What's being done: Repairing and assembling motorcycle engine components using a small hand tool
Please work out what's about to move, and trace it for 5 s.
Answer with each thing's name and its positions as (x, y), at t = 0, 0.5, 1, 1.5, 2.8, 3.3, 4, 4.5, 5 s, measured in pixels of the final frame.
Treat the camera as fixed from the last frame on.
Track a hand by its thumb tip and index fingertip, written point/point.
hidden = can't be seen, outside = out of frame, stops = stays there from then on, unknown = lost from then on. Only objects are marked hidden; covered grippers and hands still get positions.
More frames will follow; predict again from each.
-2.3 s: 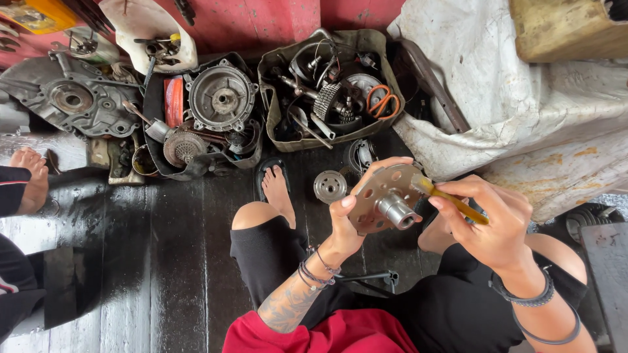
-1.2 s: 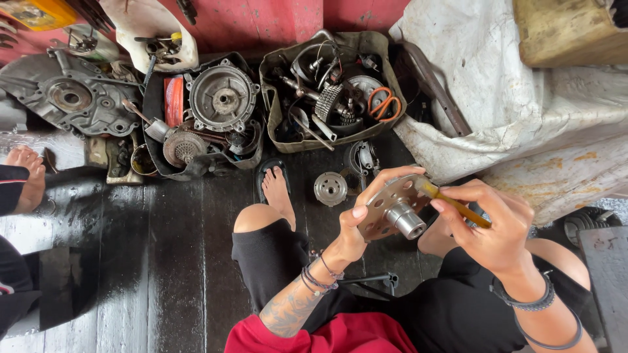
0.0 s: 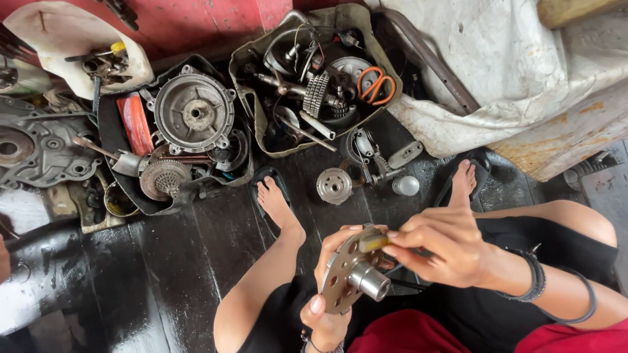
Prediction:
perforated metal disc with central hub: (353, 271) (358, 274) (363, 275) (362, 276) (393, 272) (432, 248) (501, 254) (496, 247) (483, 239)
small yellow-handled wire brush: (392, 240) (397, 239) (400, 242) (395, 248) (428, 254) (469, 235) (534, 218) (574, 213) (559, 209)
left hand: (320, 297)/(360, 233) (325, 295)/(365, 233) (334, 295)/(373, 233) (331, 298)/(370, 237) (363, 287)/(400, 225) (399, 276)/(438, 201) (486, 303)/(502, 212) (491, 279)/(502, 201) (476, 279)/(488, 199)
right hand: (385, 252)/(399, 247) (391, 249)/(405, 245) (398, 250)/(413, 246) (394, 255)/(409, 250) (422, 254)/(438, 253) (466, 228)/(470, 231) (494, 237)/(505, 234) (516, 232)/(531, 237) (508, 229)/(523, 233)

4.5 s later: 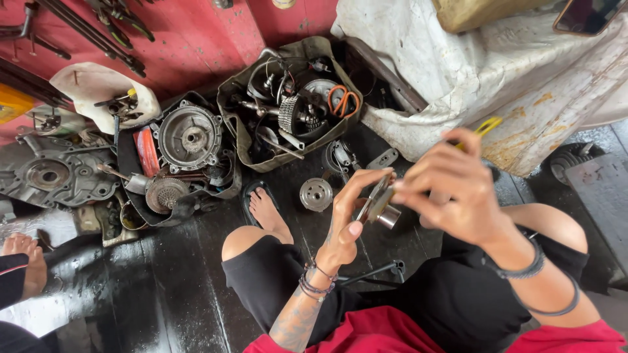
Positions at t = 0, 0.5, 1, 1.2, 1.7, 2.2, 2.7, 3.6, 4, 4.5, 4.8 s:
perforated metal disc with central hub: (375, 203) (366, 199) (356, 201) (351, 198) (367, 192) (367, 194) (340, 193) (341, 181) (345, 187) stops
small yellow-handled wire brush: (432, 169) (418, 166) (432, 147) (404, 168) (398, 178) (425, 161) (386, 193) (386, 193) (386, 199) (404, 213) (404, 202)
left hand: (359, 225)/(388, 168) (351, 227)/(379, 168) (329, 217)/(367, 165) (322, 214)/(366, 161) (339, 212)/(378, 167) (343, 206)/(381, 169) (302, 200)/(344, 158) (304, 202)/(324, 140) (327, 242)/(321, 151) (319, 229)/(324, 153) (324, 218)/(328, 154)
right hand: (392, 190)/(403, 193) (383, 187)/(395, 190) (403, 166)/(414, 160) (390, 179)/(385, 175) (382, 190)/(385, 195) (390, 184)/(395, 187) (374, 191)/(376, 193) (373, 196)/(377, 195) (371, 203)/(375, 207) (376, 215)/(383, 220) (379, 208)/(382, 211)

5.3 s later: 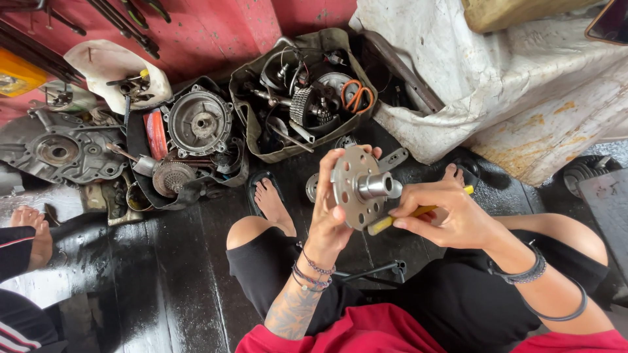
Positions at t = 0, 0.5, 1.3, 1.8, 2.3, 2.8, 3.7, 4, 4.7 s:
perforated metal disc with central hub: (360, 187) (358, 189) (344, 185) stops
small yellow-handled wire brush: (418, 211) (414, 197) (387, 233) (390, 227) (387, 231) (395, 231) (389, 234) (389, 233) (386, 230)
left hand: (342, 221)/(345, 155) (348, 234)/(341, 158) (324, 193)/(338, 145) (337, 196)/(346, 148) (338, 195)/(343, 146) (349, 199)/(352, 149) (329, 189)/(344, 149) (325, 189)/(340, 149) (328, 196)/(341, 153)
right hand: (393, 220)/(401, 226) (394, 214)/(395, 215) (368, 221)/(360, 209) (372, 215)/(364, 204) (371, 215)/(362, 205) (376, 212)/(368, 200) (369, 218)/(359, 207) stops

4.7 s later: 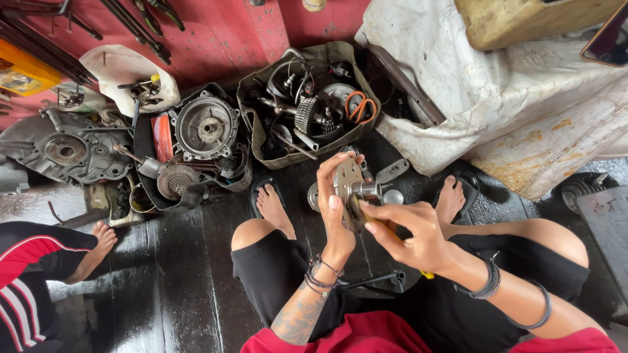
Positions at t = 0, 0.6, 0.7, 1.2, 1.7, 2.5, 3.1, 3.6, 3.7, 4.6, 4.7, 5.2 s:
perforated metal disc with central hub: (352, 192) (350, 189) (349, 190) (366, 198) (352, 195) (352, 195) (353, 198) (353, 197) (356, 200) (355, 200) (353, 201) (359, 201)
small yellow-handled wire brush: (389, 233) (387, 237) (390, 236) (398, 236) (383, 241) (386, 241) (384, 245) (386, 245) (389, 240) (388, 247) (387, 248) (389, 242)
left hand: (333, 198)/(347, 158) (320, 191)/(348, 153) (322, 191)/(348, 153) (342, 193)/(367, 165) (333, 180)/(356, 159) (338, 182)/(354, 158) (336, 184)/(357, 165) (338, 182)/(357, 163) (342, 183)/(361, 164) (338, 186)/(359, 163) (336, 185)/(355, 162) (342, 188)/(362, 165)

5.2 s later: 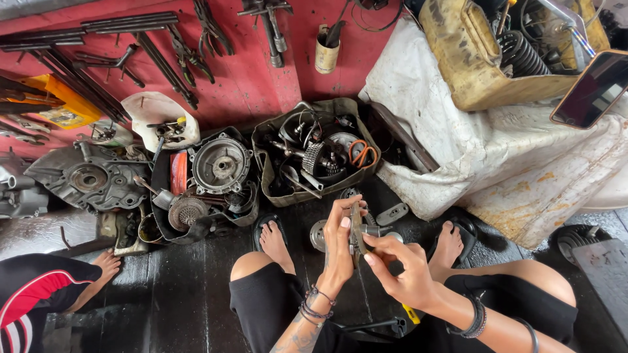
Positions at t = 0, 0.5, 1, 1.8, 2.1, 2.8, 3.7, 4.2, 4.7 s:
perforated metal disc with central hub: (357, 229) (353, 229) (345, 230) (345, 233) (344, 233) (343, 234) (344, 231) (348, 233) (359, 234)
small yellow-handled wire brush: (385, 272) (382, 276) (380, 280) (379, 279) (379, 280) (380, 284) (381, 283) (386, 282) (389, 279)
left hand: (343, 216)/(360, 198) (334, 219)/(353, 202) (327, 226)/(344, 203) (326, 228)/(344, 202) (325, 229)/(344, 201) (322, 240)/(341, 205) (329, 229)/(344, 202) (333, 229)/(349, 202) (344, 230)/(365, 206)
right hand: (369, 256)/(365, 237) (366, 257)/(361, 243) (362, 261)/(358, 248) (363, 268)/(359, 255) (363, 266)/(360, 254) (363, 271)/(359, 259) (362, 270)/(359, 258) (366, 270)/(362, 259) (370, 265)/(367, 255)

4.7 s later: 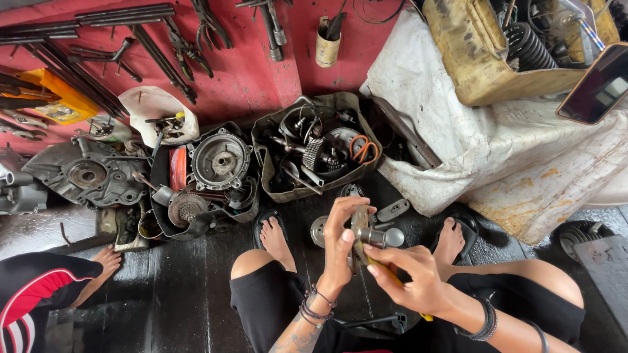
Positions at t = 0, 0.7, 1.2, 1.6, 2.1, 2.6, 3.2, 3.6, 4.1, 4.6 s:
perforated metal disc with central hub: (361, 233) (348, 233) (352, 235) (348, 234) (353, 231) (353, 231) (350, 229) stops
left hand: (346, 230)/(368, 205) (332, 227)/(353, 202) (335, 226)/(358, 203) (331, 229)/(352, 201) (341, 230)/(352, 201) (337, 228)/(354, 196) (342, 229)/(349, 193) (337, 233)/(344, 192) (328, 228)/(346, 195) (329, 225)/(345, 193)
right hand: (372, 264)/(369, 254) (363, 271)/(358, 260) (365, 270)/(361, 258) (367, 267)/(362, 254) (367, 261)/(363, 246) (366, 266)/(361, 252) (368, 263)/(363, 249) (365, 262)/(362, 249) (362, 263)/(359, 252) (364, 259)/(360, 245)

